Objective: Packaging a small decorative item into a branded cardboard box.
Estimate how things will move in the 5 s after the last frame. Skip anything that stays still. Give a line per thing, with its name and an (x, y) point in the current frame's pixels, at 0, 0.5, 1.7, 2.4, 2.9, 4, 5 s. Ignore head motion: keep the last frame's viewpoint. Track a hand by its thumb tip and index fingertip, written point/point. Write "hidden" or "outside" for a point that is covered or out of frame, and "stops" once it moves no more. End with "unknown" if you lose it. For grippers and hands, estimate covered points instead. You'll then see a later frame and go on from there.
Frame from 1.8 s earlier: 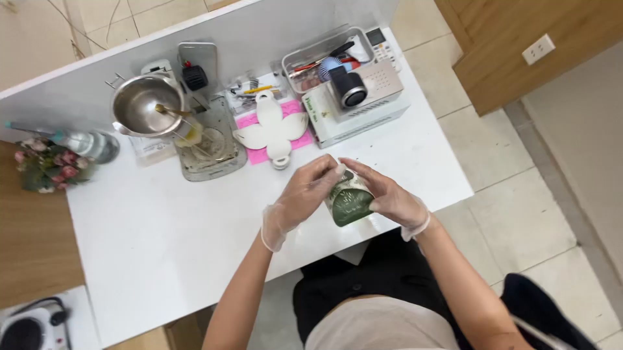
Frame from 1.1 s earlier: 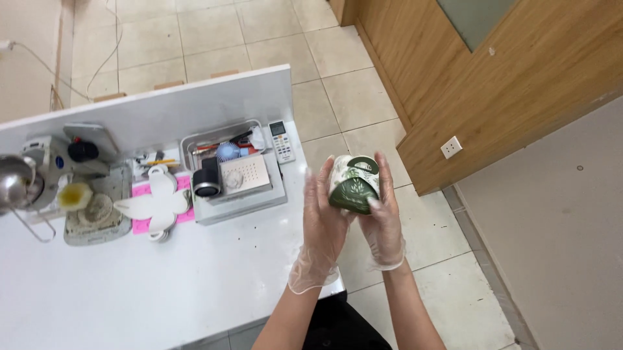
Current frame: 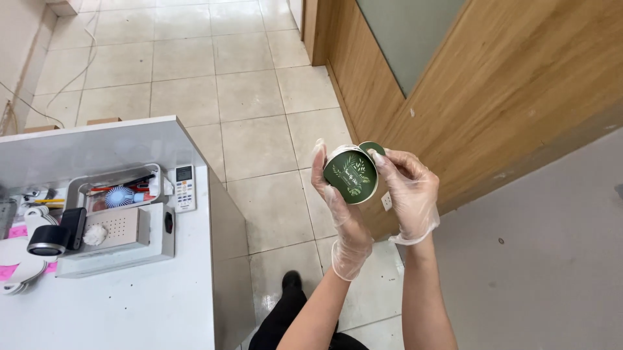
green and white leaf-patterned gift box: (351, 174) (304, 82) outside outside outside outside outside
left hand: (327, 189)/(320, 149) (265, 67)/(296, 52) outside outside outside outside outside
right hand: (378, 159)/(379, 153) (302, 47)/(302, 40) outside outside outside outside outside

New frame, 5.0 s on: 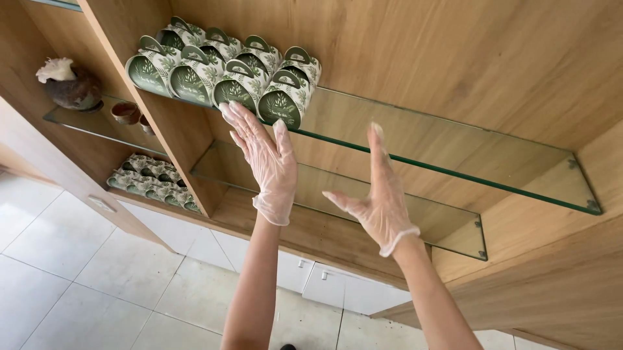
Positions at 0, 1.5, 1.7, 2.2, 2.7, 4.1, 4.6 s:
left hand: (280, 123)/(232, 104) (414, 329)/(386, 288) outside outside outside outside outside
right hand: (322, 199)/(375, 126) outside outside outside outside outside outside

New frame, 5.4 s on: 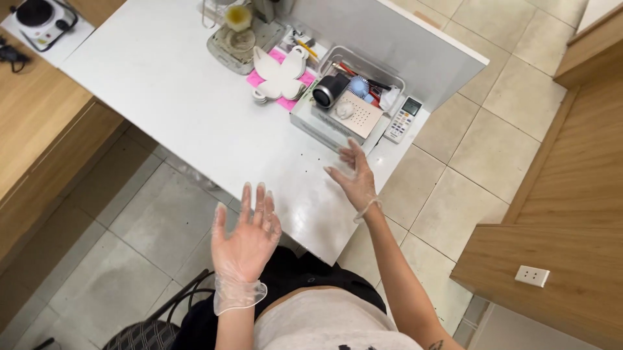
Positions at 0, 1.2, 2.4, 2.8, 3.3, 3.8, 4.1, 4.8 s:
white flower-shaped candle: (345, 110) (369, 102) (253, 57) (230, 71) (239, 85) (243, 80) (266, 70) (278, 49)
wooden-handled awl: hidden hidden hidden hidden hidden (355, 45) outside (254, 3)
left hand: (220, 208)/(247, 186) (307, 86)/(329, 100) (237, 37)/(254, 36) (220, 46)/(235, 53) (230, 59)/(245, 68) (237, 52)/(252, 64) (256, 43)/(271, 52) (260, 20)/(282, 28)
right hand: (324, 172)/(344, 139) (350, 97)/(391, 72) (254, 52)/(285, 4) (291, 4)/outside (323, 24)/(327, 29) (333, 39)/(341, 41) outside (250, 2)/(263, 9)

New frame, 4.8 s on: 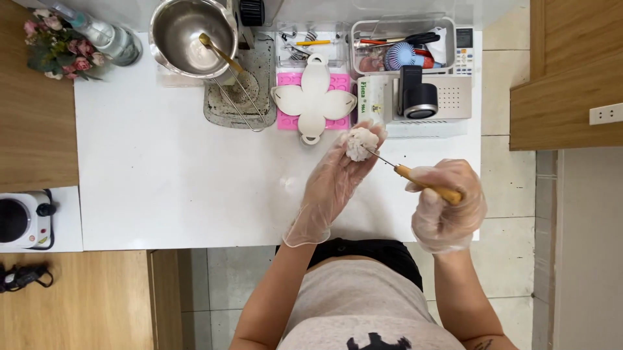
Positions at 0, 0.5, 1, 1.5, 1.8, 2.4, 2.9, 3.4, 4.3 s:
white flower-shaped candle: (361, 144) (368, 162) (375, 170) (379, 168) (379, 169) (380, 167) (383, 169) (386, 167) (372, 168)
wooden-handled awl: (417, 178) (424, 206) (415, 205) (416, 203) (416, 198) (412, 190) (411, 190) (408, 185) (484, 172)
left hand: (341, 139)/(364, 125) (346, 155)/(372, 142) (356, 163)/(380, 146) (356, 160)/(383, 143) (356, 163)/(383, 147) (358, 161)/(383, 146) (361, 163)/(387, 146) (372, 168)/(387, 147) (362, 166)/(381, 144)
right hand: (427, 189)/(431, 176) (424, 211)/(432, 200) (409, 202)/(419, 201) (408, 200)/(416, 200) (413, 195)/(422, 192) (410, 189)/(418, 187) (406, 187)/(414, 186) (400, 183)/(409, 180) (525, 184)/(502, 172)

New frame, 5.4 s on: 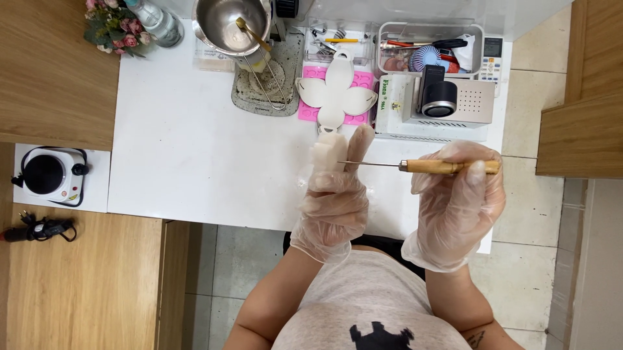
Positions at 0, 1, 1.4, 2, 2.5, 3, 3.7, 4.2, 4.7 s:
white flower-shaped candle: (330, 156) (357, 153) (340, 145) (289, 159) (298, 149) (298, 138) (294, 140) (296, 144) (296, 146)
wooden-handled awl: (426, 166) hidden hidden (350, 43) (338, 53) (346, 55) stops
left hand: (332, 151)/(363, 134) (335, 143)/(369, 132) (315, 139)/(344, 130) (276, 153)/(291, 150) (287, 142)/(301, 142) (285, 130)/(301, 134) (281, 132)/(297, 135) (284, 137)/(298, 139) (287, 139)/(299, 141)
right hand: (480, 168)/(449, 164) (389, 143)/(367, 138) (366, 150)/(354, 140) (361, 34)/(359, 37) (340, 35)/(343, 40) (380, 10)/(382, 9) (345, 26)/(337, 27) (374, 10)/(368, 14) (355, 20)/(350, 19)

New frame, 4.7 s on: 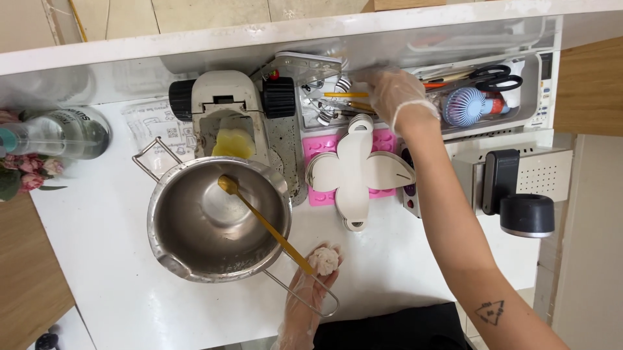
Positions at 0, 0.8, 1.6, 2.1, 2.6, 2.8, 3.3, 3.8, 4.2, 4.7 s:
white flower-shaped candle: (324, 260) (322, 269) (338, 309) (330, 321) (330, 320) (338, 314) (369, 307) (321, 348) outside (327, 343)
thin white candle wick: hidden hidden hidden hidden (405, 221) (417, 276) (404, 338) (365, 230) (360, 249) (357, 248)
left hand: (313, 257)/(323, 245) (311, 267)/(323, 254) (324, 311)/(340, 289) (311, 328)/(331, 298) (311, 326)/(330, 298) (318, 321)/(338, 292) (348, 319)/(365, 286) outside/(315, 332) outside/(324, 341) outside/(322, 329)
right hand: (373, 90)/(362, 83) (591, 309)/(599, 314) (424, 214)/(449, 201) (433, 189)/(431, 188) (410, 229)/(409, 227) (423, 282)/(419, 281) (418, 340)/(413, 329) (362, 237)/(370, 225) (367, 249)/(371, 245) (359, 253)/(364, 243)

